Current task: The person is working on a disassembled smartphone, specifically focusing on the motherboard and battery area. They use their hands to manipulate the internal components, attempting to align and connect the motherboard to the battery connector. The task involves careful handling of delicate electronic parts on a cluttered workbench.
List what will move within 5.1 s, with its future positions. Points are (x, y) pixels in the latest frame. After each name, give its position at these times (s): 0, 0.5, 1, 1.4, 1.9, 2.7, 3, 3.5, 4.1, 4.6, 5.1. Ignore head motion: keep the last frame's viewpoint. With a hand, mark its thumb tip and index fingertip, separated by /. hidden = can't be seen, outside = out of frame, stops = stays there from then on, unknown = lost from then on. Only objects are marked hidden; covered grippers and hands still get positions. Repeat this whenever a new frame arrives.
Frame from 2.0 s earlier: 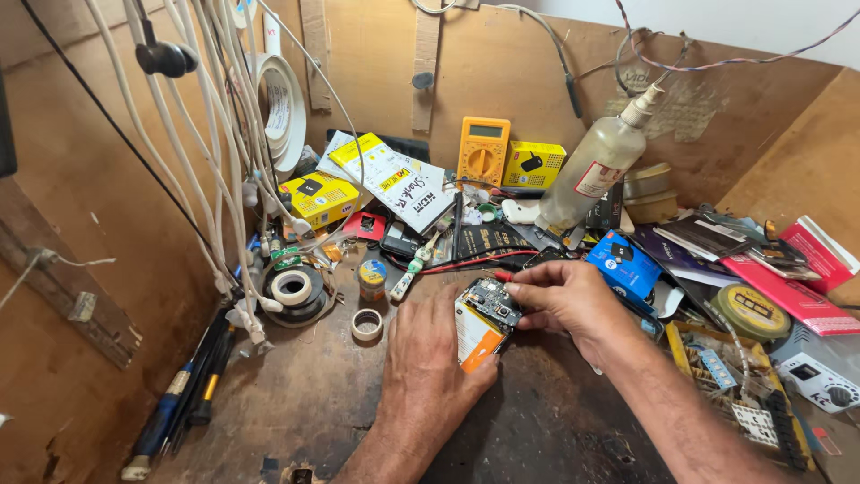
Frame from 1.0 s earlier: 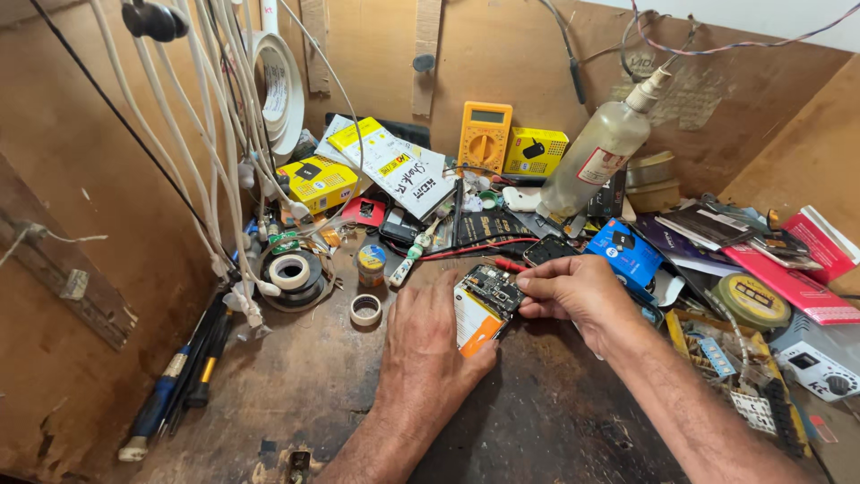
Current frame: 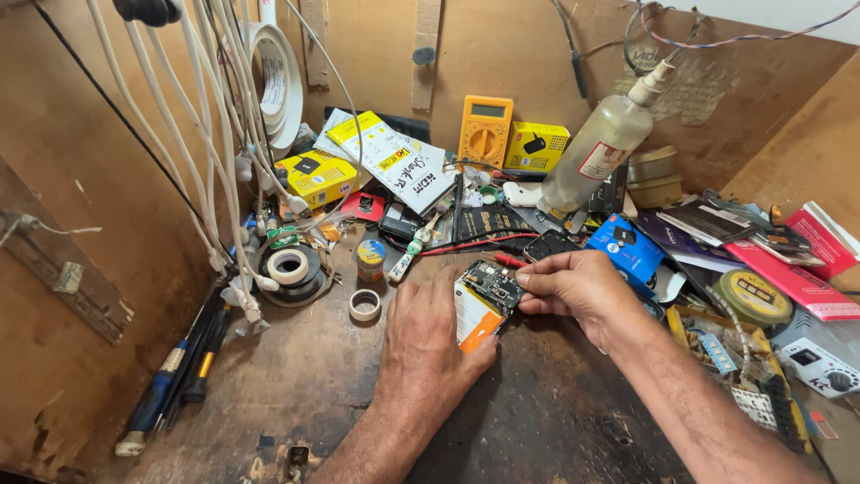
right hand: (525, 276)/(521, 277) (527, 274)/(524, 275) (523, 273)/(523, 273) (518, 274)/(520, 274) (512, 274)/(516, 274) (514, 281)/(518, 275) (512, 281)/(515, 276) (511, 281)/(514, 276) (508, 281)/(513, 276) stops

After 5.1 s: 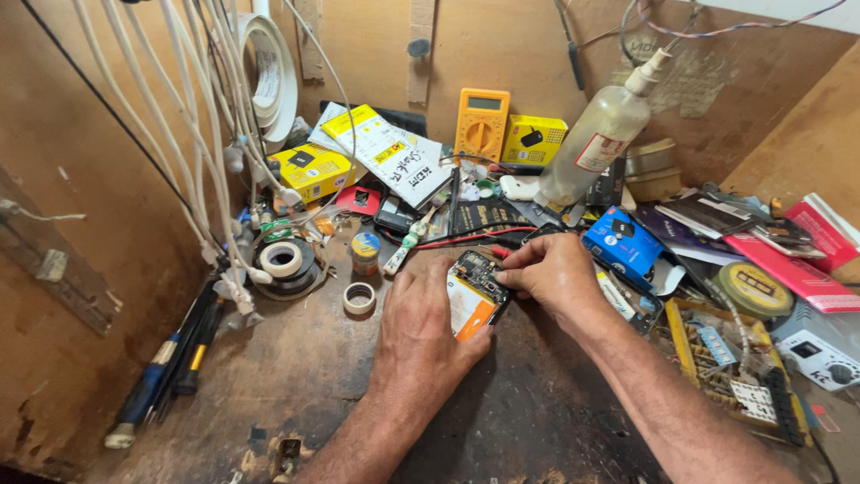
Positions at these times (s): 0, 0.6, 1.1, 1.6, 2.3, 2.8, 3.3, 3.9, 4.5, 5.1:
opened smartphone with white and orange battery: (465, 311) (462, 310) (462, 309) (466, 312) (467, 307) (456, 320) (456, 324) (459, 331) stops
left hand: (482, 329)/(452, 257) (482, 330)/(447, 255) (477, 332)/(446, 258) (485, 334)/(443, 259) (493, 321)/(440, 236) (480, 265)/(483, 256) (477, 267)/(482, 251) (462, 238)/(480, 259) (471, 255)/(474, 259) (473, 254)/(476, 259)
right hand: (499, 277)/(508, 271) (491, 278)/(508, 279) (493, 288)/(521, 287) (495, 286)/(523, 286) (521, 267)/(493, 262) (517, 284)/(501, 252) (510, 283)/(497, 252) (523, 268)/(496, 263) (503, 248)/(491, 266) (495, 249)/(485, 266)

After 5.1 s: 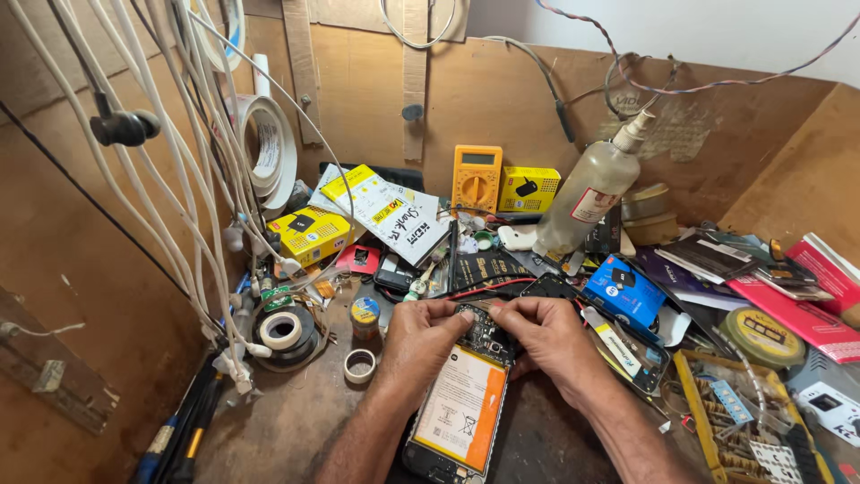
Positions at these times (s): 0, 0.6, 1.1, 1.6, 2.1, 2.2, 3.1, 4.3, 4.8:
opened smartphone with white and orange battery: (462, 398) (465, 392) (472, 374) (464, 371) (458, 371) (456, 373) (463, 374) stops
black phone motherboard: (485, 335) (482, 327) (470, 308) (457, 301) (453, 303) (451, 305) (456, 306) stops
left hand: (472, 313)/(476, 317) (465, 307)/(469, 308) (446, 299)/(451, 279) (433, 296)/(442, 277) (432, 300)/(442, 281) (431, 300)/(440, 280) stops
right hand: (495, 306)/(485, 323) (503, 313)/(487, 312) (540, 299)/(541, 282) (475, 351)/(456, 322) (459, 359)/(443, 325) (460, 358)/(442, 328) (468, 354)/(450, 328) (455, 362)/(442, 337) (471, 346)/(458, 332)

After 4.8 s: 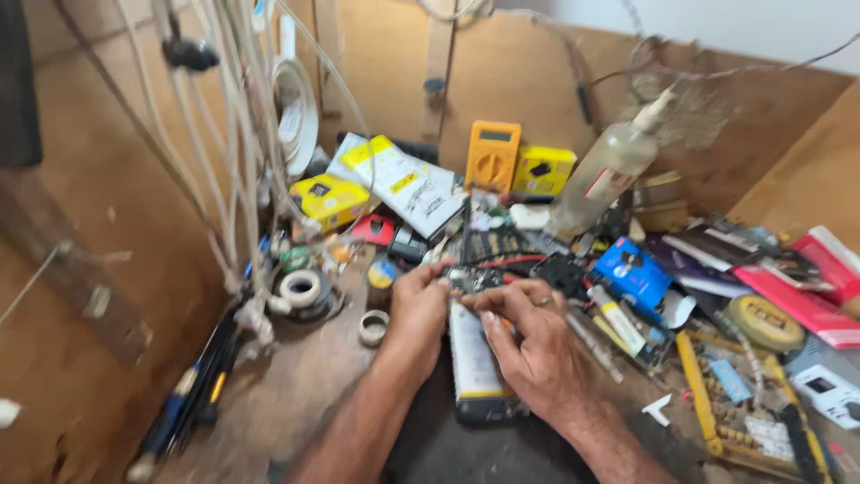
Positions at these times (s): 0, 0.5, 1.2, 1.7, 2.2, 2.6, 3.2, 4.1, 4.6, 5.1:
left hand: (449, 283)/(459, 261) (462, 303)/(458, 264) (462, 301)/(456, 263) (458, 301)/(452, 263) (459, 299)/(451, 262) (458, 302)/(451, 263) (457, 299)/(451, 261) (457, 299)/(449, 262) (456, 298)/(448, 263) (470, 291)/(451, 267)
right hand: (488, 317)/(475, 303) (521, 304)/(510, 297) (538, 299)/(533, 295) (524, 303)/(515, 296) (503, 310)/(500, 295) (498, 319)/(492, 302) (536, 300)/(529, 293) (520, 302)/(511, 293) (513, 306)/(508, 292) (520, 292)/(513, 290)

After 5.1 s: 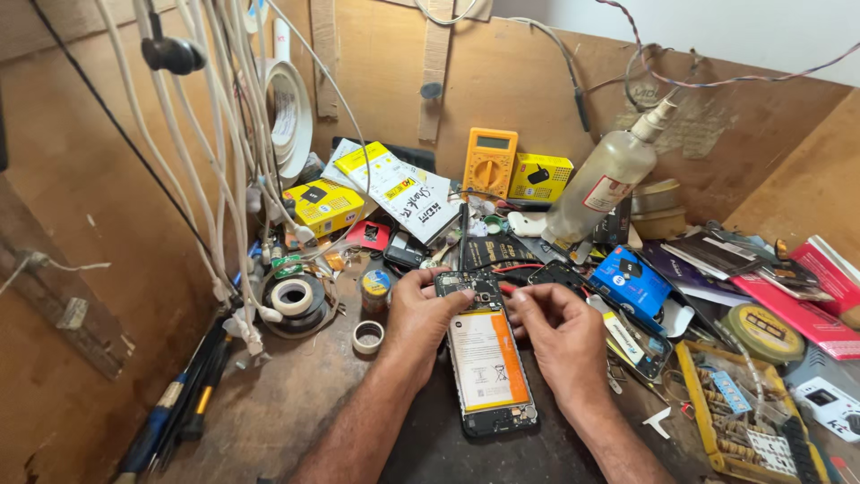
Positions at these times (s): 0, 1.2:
metal tweezers: (609, 372) (569, 309)
right hand: (519, 297)/(512, 295) (573, 331)/(586, 334)

